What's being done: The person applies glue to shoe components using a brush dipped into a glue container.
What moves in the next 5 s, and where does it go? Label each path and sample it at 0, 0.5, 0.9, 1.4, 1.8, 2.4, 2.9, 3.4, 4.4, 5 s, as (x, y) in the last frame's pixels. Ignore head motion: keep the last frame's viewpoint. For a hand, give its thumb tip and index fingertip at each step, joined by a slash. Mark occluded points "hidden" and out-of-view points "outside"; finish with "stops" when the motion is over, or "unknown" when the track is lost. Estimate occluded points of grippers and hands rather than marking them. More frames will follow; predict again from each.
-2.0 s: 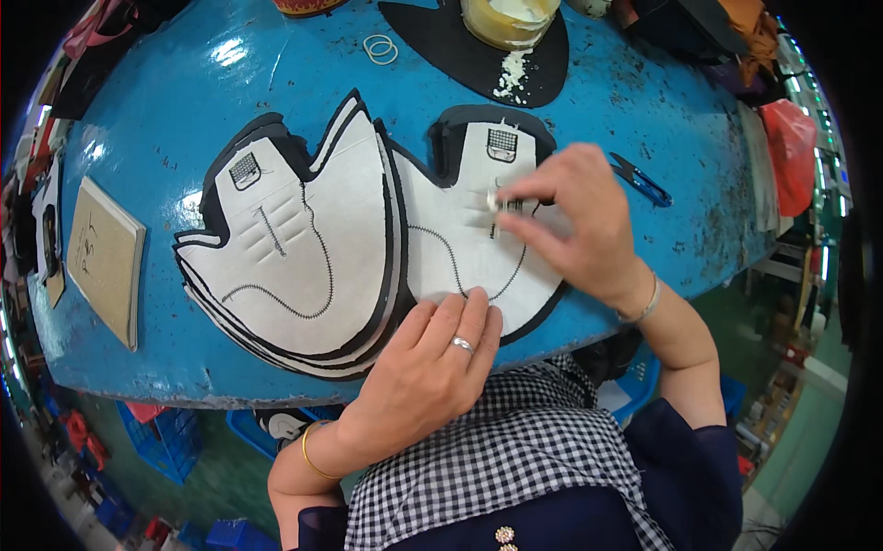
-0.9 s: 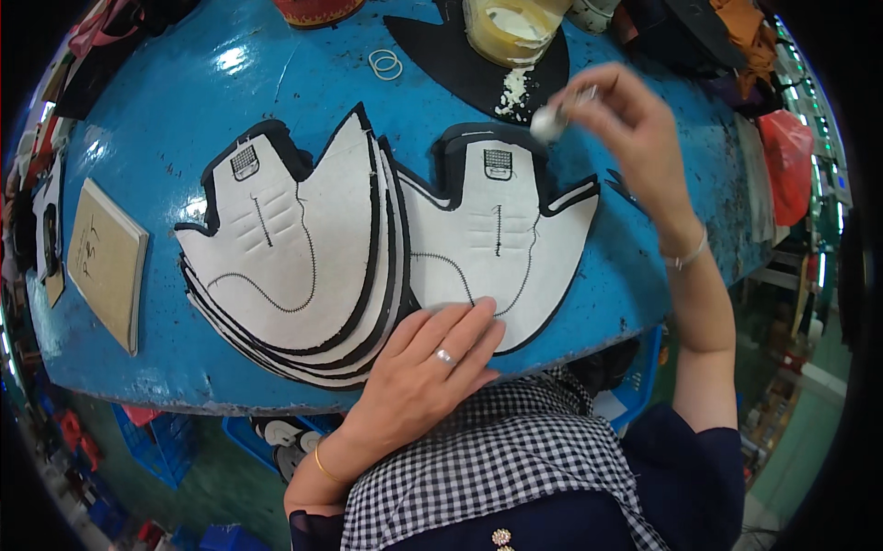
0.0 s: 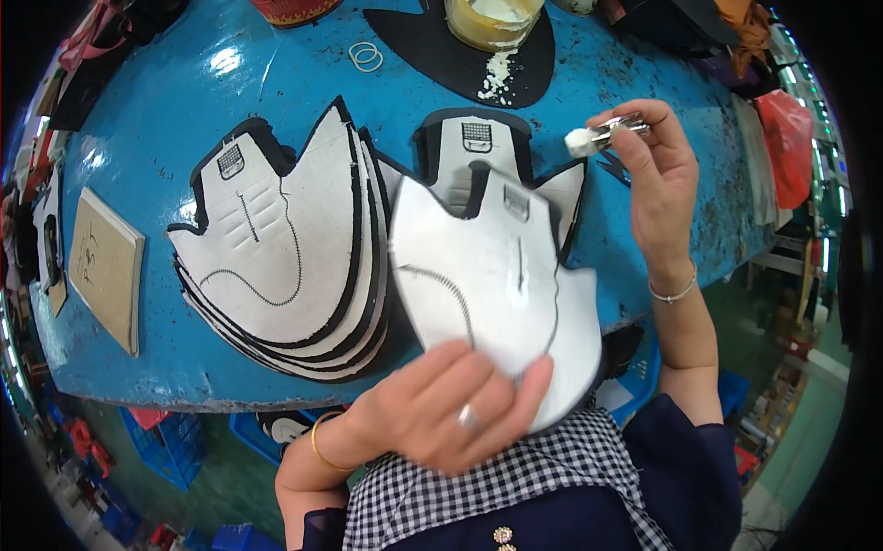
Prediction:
metal clip glue swab: (604, 134) (492, 213) (491, 209) (531, 0) (550, 13) (498, 170) (596, 136) (491, 216) (505, 2) (488, 215)
white shoe upper: (499, 292) (280, 249) (280, 249) (280, 249) hidden hidden hidden hidden hidden hidden
white shoe upper: (476, 149) (476, 149) (476, 149) (431, 287) (254, 234) (254, 234) (254, 234) (254, 234) hidden hidden
white shoe upper: hidden hidden hidden (485, 230) (485, 230) (485, 230) (498, 290) (288, 247) (288, 247) hidden
white shoe upper: hidden hidden hidden hidden hidden hidden (483, 146) (483, 146) (405, 299) (258, 236)
left hand: (497, 380)/(530, 357) (457, 359)/(468, 314) (478, 334)/(494, 301) (459, 423)/(457, 425) (422, 353)/(433, 326) (483, 341)/(495, 308) (488, 384)/(525, 365) (458, 353)/(470, 311) (425, 405)/(428, 395) (474, 342)/(482, 304)
right hand: (607, 140)/(607, 114) (493, 222)/(499, 195) (493, 225)/(502, 198) outside (556, 15)/(556, 8) (498, 188)/(510, 165) (592, 143)/(596, 124) (489, 227)/(495, 201) (512, 2)/outside (488, 221)/(494, 193)

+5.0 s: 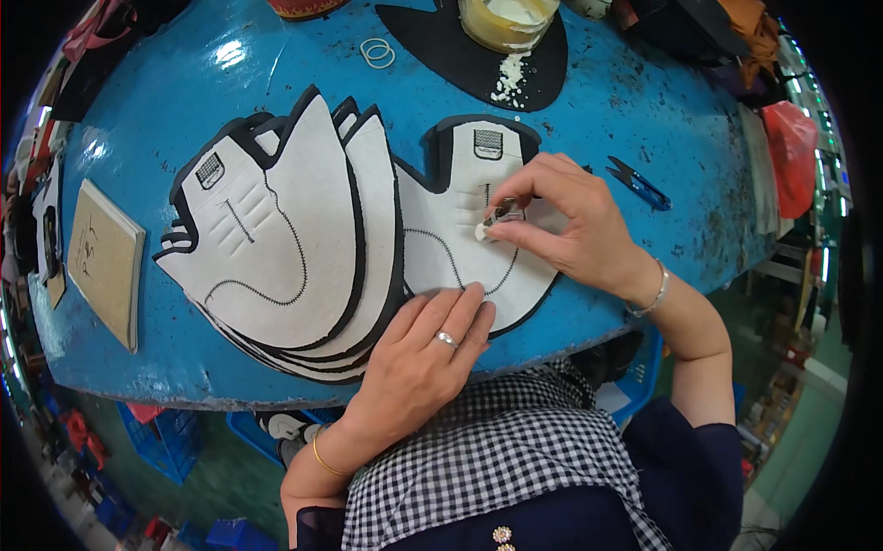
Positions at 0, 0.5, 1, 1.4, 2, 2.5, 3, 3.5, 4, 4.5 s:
metal clip glue swab: (495, 219) (502, 244) (577, 159) (494, 213) (541, 133) (536, 4) (485, 221) (505, 205) (545, 40) (544, 41)
white shoe upper: (472, 231) (472, 231) (367, 325) (268, 254) (268, 254) hidden hidden hidden hidden hidden
white shoe upper: hidden hidden (477, 178) (477, 178) (479, 240) (263, 234) (264, 240) (264, 240) (264, 240) hidden
white shoe upper: hidden hidden hidden hidden hidden (471, 237) (471, 237) (471, 237) (396, 363) (282, 243)
left hand: (477, 346)/(486, 308) (468, 337)/(484, 307) (372, 413)/(415, 432) (468, 356)/(475, 318) (469, 318)/(489, 285) (311, 339)/(295, 310) (471, 349)/(479, 317) (461, 339)/(477, 304) (463, 437)/(502, 464) (219, 383)/(195, 333)
right hand: (495, 225)/(501, 196) (508, 243)/(520, 219) (580, 167)/(586, 147) (491, 222)/(499, 197) (545, 135)/(546, 116) (526, 1)/outside (489, 226)/(492, 202) (521, 205)/(523, 183) (549, 60)/(558, 51) (443, 201)/(429, 145)

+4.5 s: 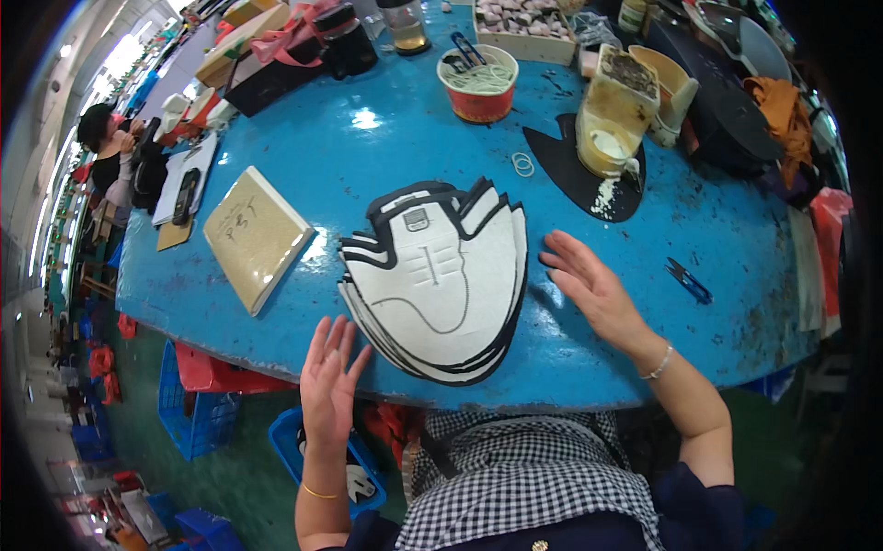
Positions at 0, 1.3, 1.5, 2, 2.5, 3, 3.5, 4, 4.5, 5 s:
bundle of white shoe uppers: hidden hidden hidden (593, 482) (580, 490) (591, 480) (696, 463) (582, 421) (575, 442) (538, 377)
white rubber band: hidden hidden hidden hidden hidden hidden hidden (598, 457) (659, 243) (506, 172)
left hand: (347, 355)/(333, 317) (291, 201)/(293, 174) (336, 248)/(322, 206) (533, 372)/(541, 371) (522, 361)/(532, 359) (521, 362)/(533, 350) (621, 511)/(648, 442) (540, 461)/(561, 406) (509, 465)/(546, 392) (483, 406)/(506, 356)
right hand: (553, 273)/(548, 236) (535, 357)/(531, 333) (622, 434)/(619, 429) (630, 463)/(635, 472) (574, 519)/(605, 495) (591, 501)/(615, 481) (697, 516)/(722, 512) (621, 523)/(635, 472) (667, 263)/(669, 254) (622, 133)/(619, 121)

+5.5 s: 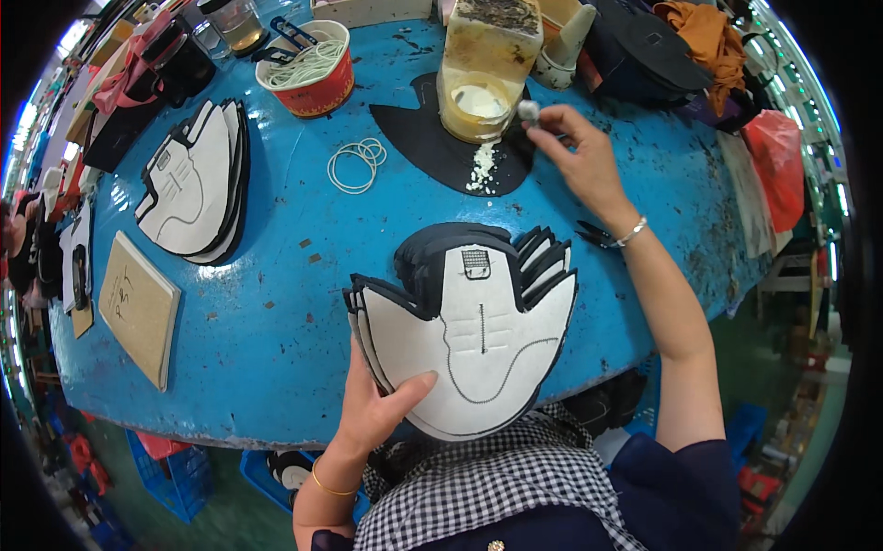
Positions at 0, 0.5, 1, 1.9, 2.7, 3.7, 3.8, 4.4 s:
metal clip glue swab: (535, 117) (501, 81) (484, 82) (507, 97) (497, 350) (489, 326) (484, 332) (496, 84)
white shoe upper: hidden hidden hidden hidden hidden (458, 356) (458, 356) (302, 343)
left hand: (428, 376)/(391, 312) (381, 373)/(313, 314) (478, 442)/(494, 414) (478, 424)/(489, 399) (476, 416)/(493, 395) (480, 444)/(490, 414) (481, 443)/(491, 414) (338, 425)/(332, 408)
right hand: (527, 138)/(535, 123) (499, 69)/(498, 64) (478, 84)/(480, 72) (518, 102)/(519, 84) (498, 356)/(494, 335) (493, 338)/(487, 327) (495, 350)/(486, 344) (490, 82)/(499, 68)

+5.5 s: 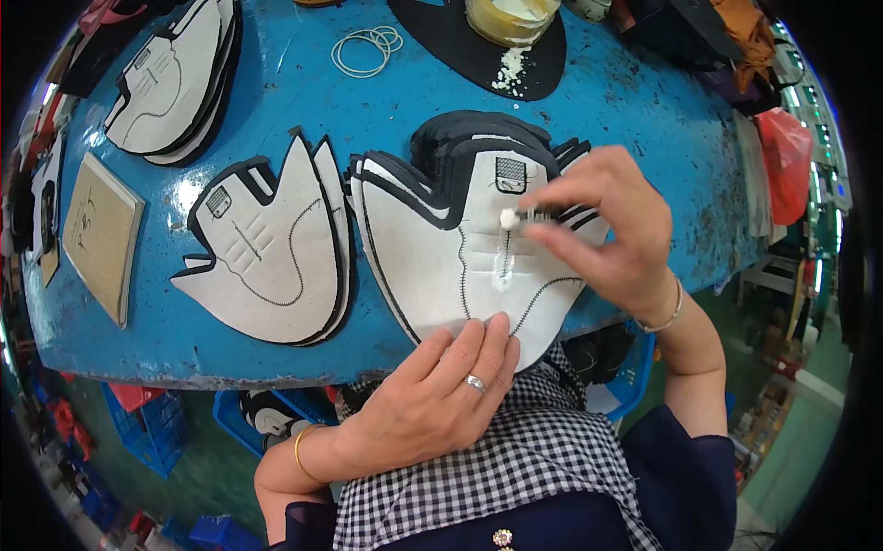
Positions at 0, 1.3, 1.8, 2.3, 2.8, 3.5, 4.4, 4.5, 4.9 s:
metal clip glue swab: (527, 216) (509, 286) outside (572, 42) (525, 185) (547, 223) (546, 39) outside (535, 7)
white shoe upper: hidden (478, 252) (486, 259) (260, 244) (264, 251) hidden hidden hidden hidden
white shoe upper: hidden hidden hidden (483, 257) (483, 257) (262, 258) (266, 253) (266, 253) hidden
white shoe upper: hidden hidden hidden hidden hidden (479, 267) (475, 268) (460, 282) (245, 255)
left hand: (487, 374)/(505, 342) (469, 364)/(483, 335) (450, 372)/(502, 338) (341, 346)/(319, 300) (472, 370)/(492, 336) (338, 349)/(323, 304) (459, 370)/(497, 335) (437, 392)/(485, 368) (322, 339)/(313, 307)
right hand: (527, 233)/(542, 207) (513, 283)/(521, 263) outside (585, 45)/(578, 38) (519, 208)/(533, 185) (548, 234)/(558, 205) (561, 46)/(560, 33) outside (543, 2)/outside

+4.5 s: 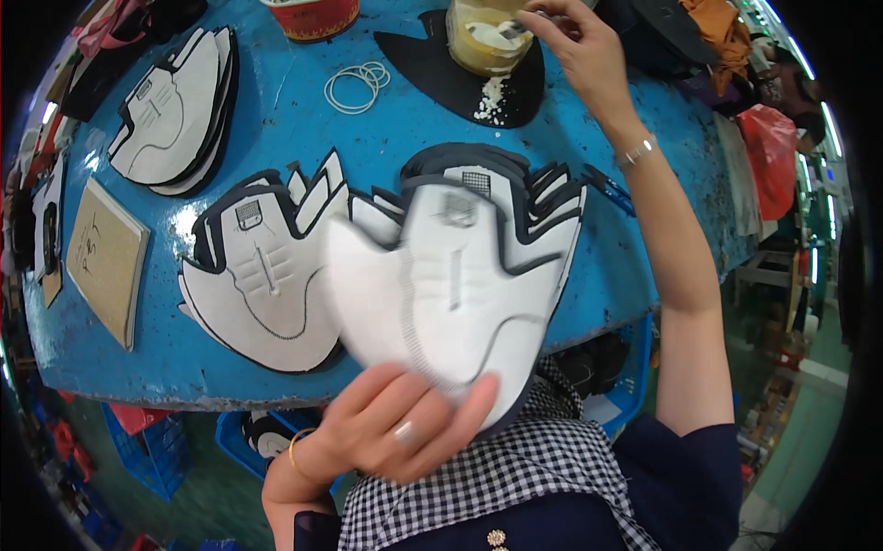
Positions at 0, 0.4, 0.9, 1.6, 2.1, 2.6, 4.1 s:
metal clip glue swab: (516, 26) (512, 33) (485, 276) (576, 200) (484, 272) (494, 277) (503, 294)
white shoe upper: (448, 303) (249, 284) (249, 284) (249, 284) hidden hidden hidden
white shoe upper: (477, 182) (477, 182) (477, 182) (416, 301) (247, 297) (247, 297) hidden
left hand: (433, 405)/(477, 380) (324, 361)/(315, 331) (469, 380)/(483, 346) (412, 393)/(442, 373) (469, 400)/(484, 356) (469, 369)/(494, 338) (481, 384)/(496, 346)
right hand: (525, 25)/(530, 19) (519, 28)/(529, 19) (493, 278)/(497, 252) (568, 213)/(582, 179) (492, 277)/(498, 247) (506, 275)/(514, 248) (501, 297)/(506, 275)

